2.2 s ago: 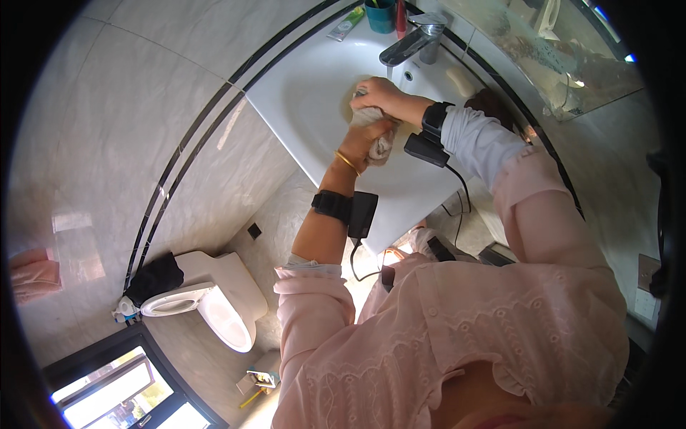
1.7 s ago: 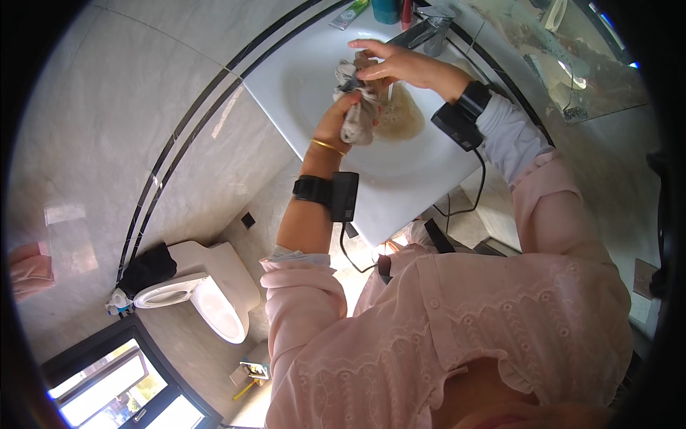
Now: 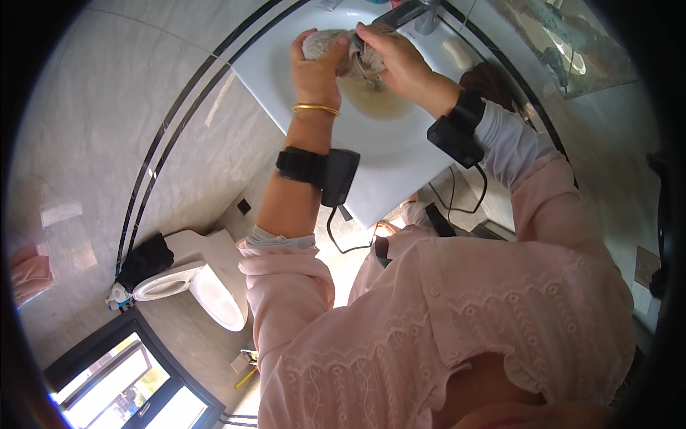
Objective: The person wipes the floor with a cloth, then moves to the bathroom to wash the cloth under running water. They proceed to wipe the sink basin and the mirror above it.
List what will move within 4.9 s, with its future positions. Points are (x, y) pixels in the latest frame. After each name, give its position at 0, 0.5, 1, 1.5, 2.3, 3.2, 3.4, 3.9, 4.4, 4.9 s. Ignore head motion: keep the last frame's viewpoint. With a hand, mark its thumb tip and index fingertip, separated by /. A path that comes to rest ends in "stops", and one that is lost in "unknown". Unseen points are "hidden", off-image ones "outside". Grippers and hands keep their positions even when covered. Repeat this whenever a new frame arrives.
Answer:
beige and gray cleaning cloth: (347, 54) (378, 95) (384, 123) (383, 133) (339, 127) (269, 166) (274, 171) (283, 176) (323, 168) (402, 115)
left hand: (338, 38)/(321, 28) (406, 112)/(415, 109) (416, 159)/(417, 155) (416, 158)/(418, 147) (322, 119)/(309, 111) (240, 187)/(251, 170) (245, 192)/(256, 174) (255, 194)/(268, 176) (287, 172)/(299, 162) (328, 158)/(335, 147)
right hand: (364, 27)/(356, 30) (362, 81)/(368, 93) (358, 128)/(360, 131) (353, 137)/(358, 137) (371, 106)/(374, 124) (391, 101)/(386, 85) (389, 101)/(383, 85) (385, 107)/(380, 88) (350, 130)/(335, 106) (407, 123)/(394, 90)

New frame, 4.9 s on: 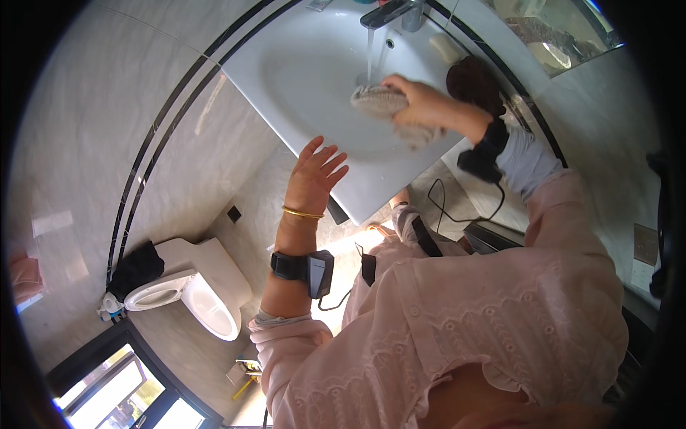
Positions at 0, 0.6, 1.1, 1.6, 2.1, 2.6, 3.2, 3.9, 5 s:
beige and gray cleaning cloth: (392, 109) (402, 61) (376, 135) (411, 127) (309, 121) (308, 58) (269, 126) (478, 140) (365, 178)
left hand: (320, 153)/(326, 142) (278, 225)/(285, 218) (274, 246)/(279, 241) (270, 245)/(274, 242) (268, 274)/(272, 270) (278, 297)/(282, 293) (271, 307)/(274, 302) (267, 280)/(271, 277) (280, 281)/(283, 278)
right hand: (397, 117)/(384, 85) (403, 79)/(397, 74) (368, 143)/(370, 127) (422, 147)/(412, 126) (312, 139)/(316, 104) (287, 58)/(316, 47) (291, 146)/(269, 132) (485, 159)/(483, 141) (368, 212)/(354, 167)

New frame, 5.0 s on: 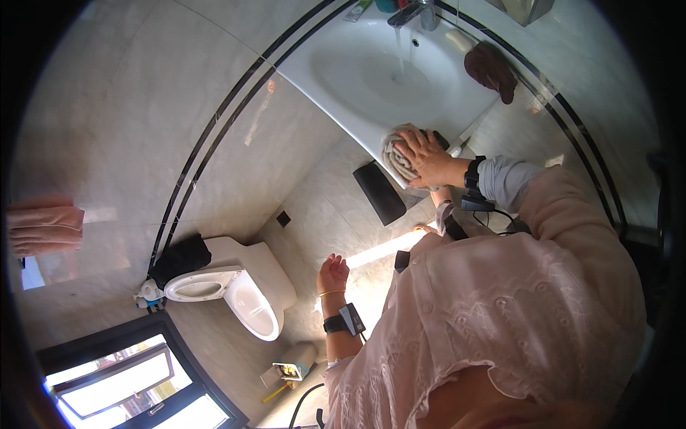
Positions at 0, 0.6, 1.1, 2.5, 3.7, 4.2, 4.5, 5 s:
beige and gray cleaning cloth: (407, 152) (356, 143) (392, 146) (367, 42) outside outside outside outside
left hand: (329, 260)/(332, 257) (328, 284)/(330, 282) (329, 276)/(332, 274) (344, 11)/(363, 5) outside (497, 16)/outside outside outside
right hand: (413, 185)/(397, 142) (361, 158)/(334, 136) (391, 164)/(373, 127) outside unknown

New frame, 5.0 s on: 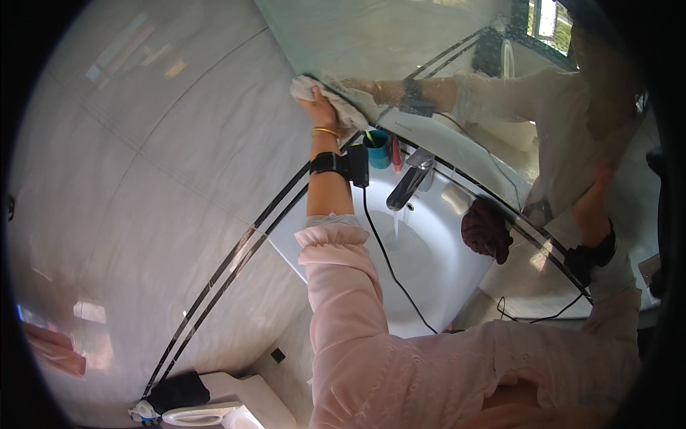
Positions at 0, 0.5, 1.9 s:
beige and gray cleaning cloth: (328, 102) (356, 96) hidden
left hand: (313, 86)/(300, 83) (359, 84)/(319, 81) unknown
right hand: (604, 171)/(599, 143) (617, 168)/(612, 129) (585, 145)/(596, 106)

